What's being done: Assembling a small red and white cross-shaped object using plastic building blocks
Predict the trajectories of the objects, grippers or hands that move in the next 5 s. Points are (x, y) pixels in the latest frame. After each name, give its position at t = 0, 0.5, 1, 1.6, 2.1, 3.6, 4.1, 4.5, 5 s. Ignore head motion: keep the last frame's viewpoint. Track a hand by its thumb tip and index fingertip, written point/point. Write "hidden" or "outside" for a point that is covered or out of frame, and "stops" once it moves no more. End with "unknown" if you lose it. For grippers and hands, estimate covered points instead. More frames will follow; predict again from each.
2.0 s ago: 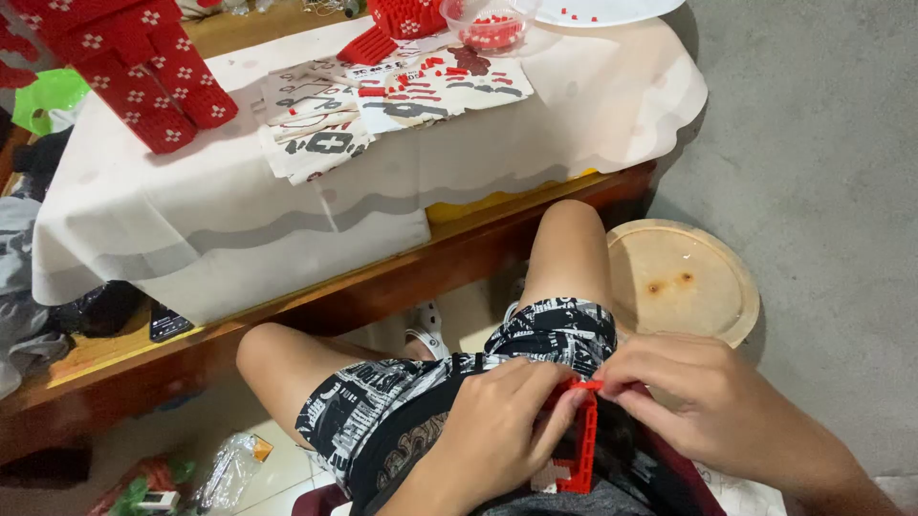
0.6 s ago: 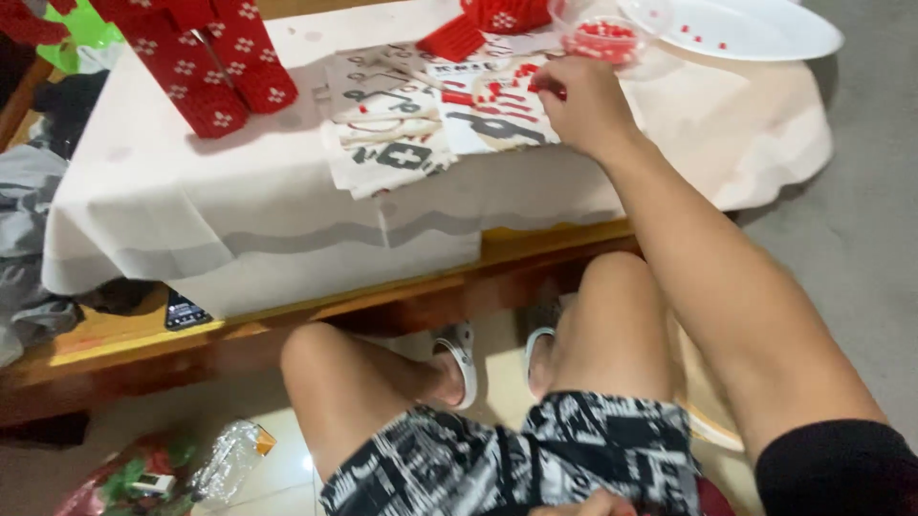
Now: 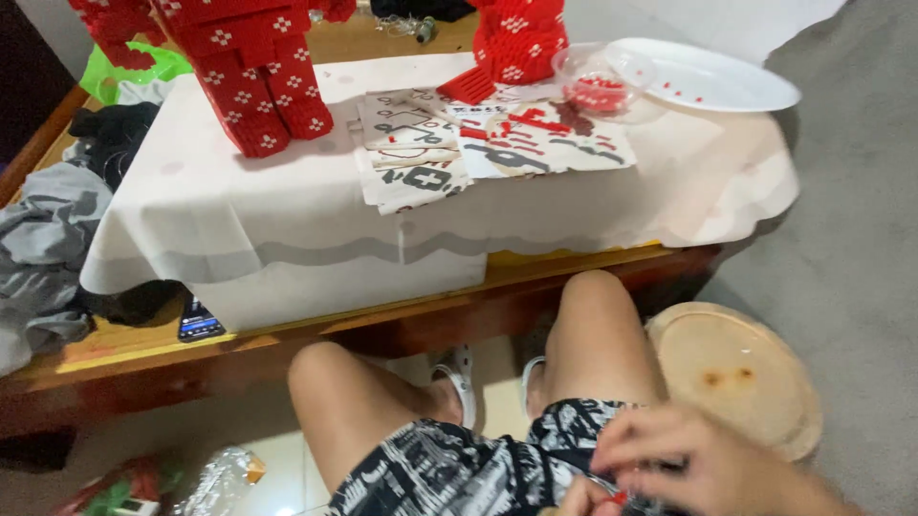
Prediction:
small red building block: (602, 470) outside outside (670, 493) (672, 515) hidden hidden hidden hidden
right hand: (615, 475)/(586, 459) outside outside (678, 507)/(666, 498) outside outside outside outside outside

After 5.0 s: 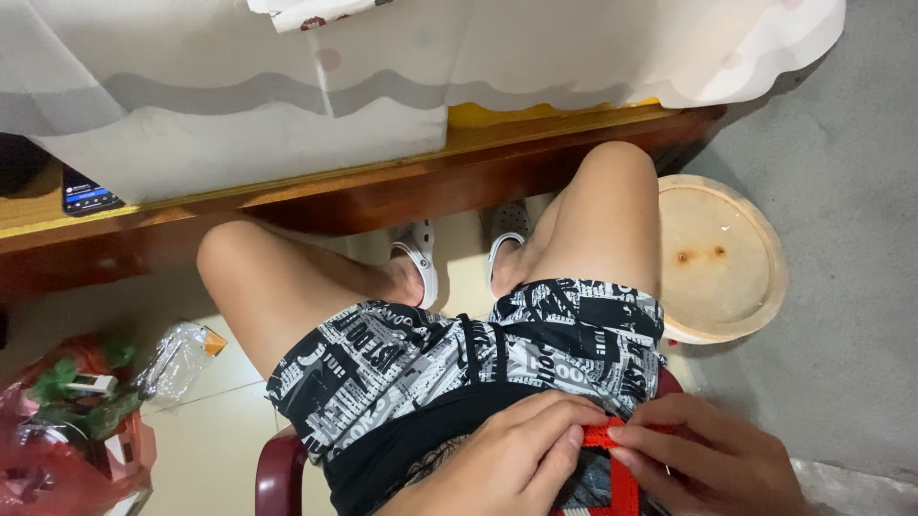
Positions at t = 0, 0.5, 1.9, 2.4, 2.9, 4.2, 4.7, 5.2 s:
red rectangular block frame with white patch: (597, 473) (601, 471) (572, 444) hidden hidden hidden hidden outside
small red building block: hidden hidden (696, 391) (756, 430) (712, 419) (596, 360) (622, 320) (630, 227)
left hand: (583, 432)/(606, 418) (614, 446)/(611, 429) (596, 445)/(583, 433) (685, 405)/(689, 416) (652, 467)/(668, 437) (577, 364)/(545, 337) (602, 377)/(550, 378) outside
right hand: (623, 450)/(620, 437) (631, 459)/(628, 447) (705, 404)/(692, 377) (766, 449)/(774, 425) (748, 470)/(716, 433) (592, 357)/(614, 369) (632, 327)/(646, 335) (608, 168)/(599, 192)

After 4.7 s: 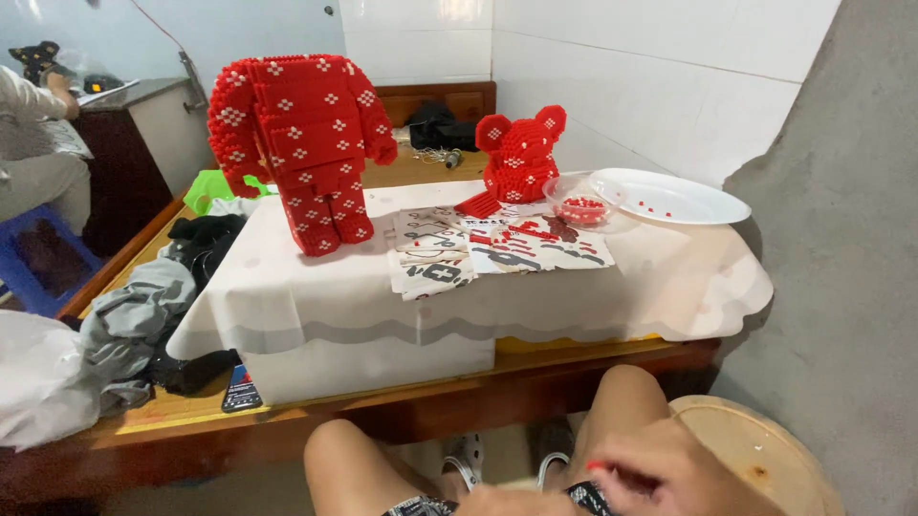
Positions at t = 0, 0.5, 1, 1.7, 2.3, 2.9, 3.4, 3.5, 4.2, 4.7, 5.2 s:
red rectangular block frame with white patch: hidden (502, 290) (492, 263) (557, 308) (599, 410) (597, 438) (576, 441) (578, 442) (582, 452) (590, 458) (589, 461)
small red building block: (598, 464) (625, 423) (640, 401) (621, 269) hidden hidden (615, 394) (619, 397) (631, 407) stops
left hand: (582, 492)/(556, 503) (517, 231)/(513, 248) (500, 221)/(488, 235) (551, 257)/(555, 263) (585, 364)/(592, 356) (567, 445)/(581, 391) (536, 416)/(587, 378) (539, 413)/(590, 379) (540, 416)/(601, 393) (550, 442)/(608, 404) (558, 457)/(610, 407)
right hand: (603, 467)/(617, 478) (604, 382)/(601, 398) (647, 403)/(631, 396) (630, 275)/(621, 270) (644, 396)/(635, 371) (641, 426)/(637, 402) (620, 416)/(619, 401) (634, 425)/(626, 403) (677, 435)/(635, 405) (654, 430)/(641, 408) (653, 432)/(640, 409)

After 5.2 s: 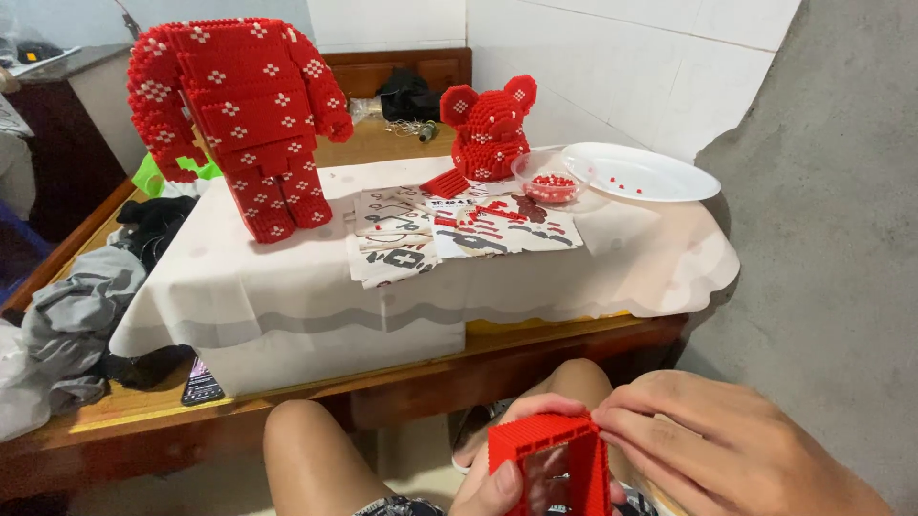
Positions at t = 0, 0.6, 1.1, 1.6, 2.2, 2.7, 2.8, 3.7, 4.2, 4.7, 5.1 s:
right hand: (614, 449)/(601, 423) (618, 463)/(603, 431) (615, 463)/(599, 432) (610, 459)/(597, 437) (617, 462)/(600, 432) (614, 459)/(603, 440) (614, 461)/(605, 439) (616, 458)/(609, 436) (616, 460)/(604, 436) (624, 464)/(606, 442) (632, 473)/(608, 437)

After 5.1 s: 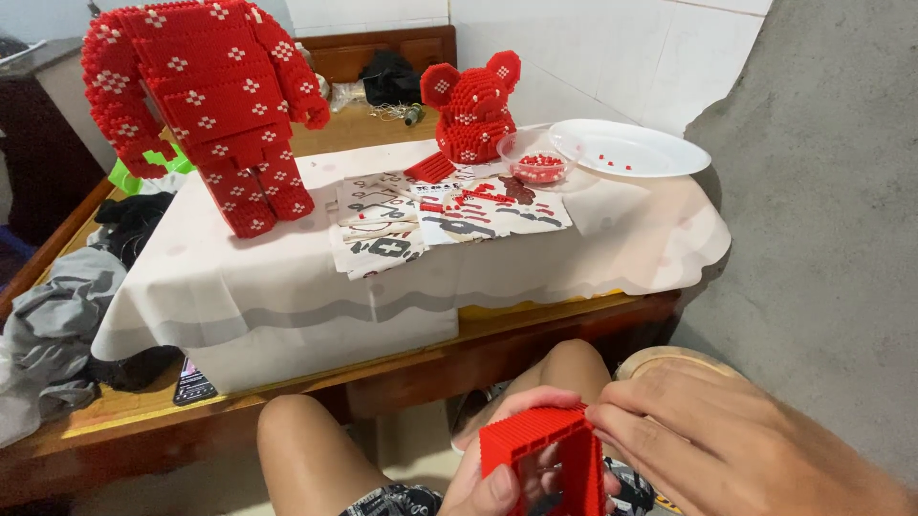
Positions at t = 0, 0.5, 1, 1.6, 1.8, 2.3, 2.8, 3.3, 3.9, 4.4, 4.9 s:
red rectangular block frame with white patch: (542, 466) (542, 466) (542, 466) (544, 465) (542, 464) (537, 464) (503, 462) (508, 465) stops
small red building block: hidden hidden hidden hidden hidden (598, 419) (602, 437) hidden hidden hidden (585, 443)
left hand: (503, 475)/(570, 399) (504, 476)/(569, 398) (506, 473)/(570, 398) (509, 470)/(570, 396) (510, 465)/(568, 396) (493, 461)/(561, 394) (437, 430)/(538, 402) (455, 445)/(537, 415) (455, 437)/(545, 411) (460, 460)/(552, 423) (461, 471)/(555, 423)
right hand: (618, 457)/(593, 422) (613, 451)/(591, 425) (614, 454)/(592, 428) (619, 448)/(588, 423) (617, 441)/(590, 415) (620, 442)/(601, 411) (605, 447)/(603, 429) (576, 473)/(569, 452) (613, 475)/(592, 459) (615, 478)/(584, 444) (614, 474)/(590, 446)

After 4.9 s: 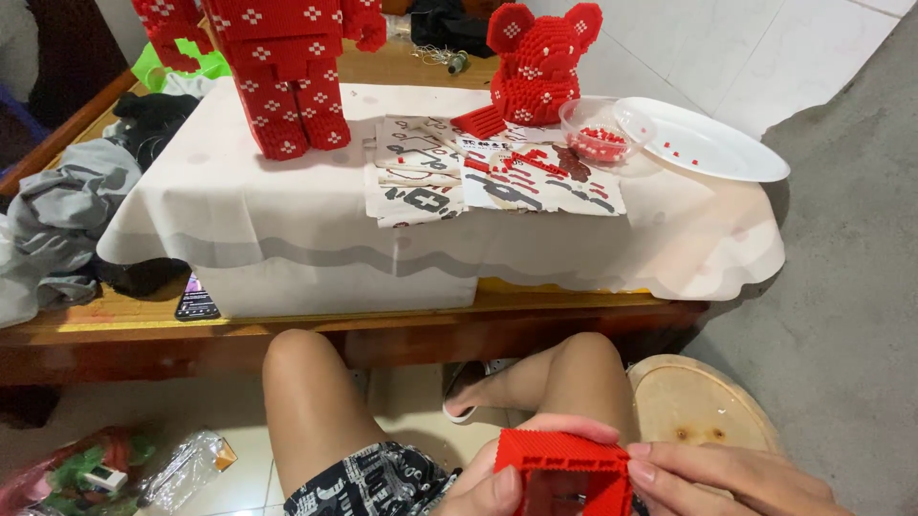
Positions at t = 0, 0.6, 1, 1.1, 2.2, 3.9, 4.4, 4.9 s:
red rectangular block frame with white patch: (564, 480) (563, 481) (563, 481) (563, 480) (579, 452) hidden (569, 296) (639, 377)
left hand: (515, 475)/(611, 434) (534, 480)/(608, 429) (539, 485)/(608, 425) (540, 484)/(607, 422) (568, 432)/(609, 393) unknown
right hand: (655, 495)/(632, 460) (658, 501)/(624, 463) (652, 488)/(622, 453) (655, 498)/(624, 452) (652, 491)/(624, 431) unknown

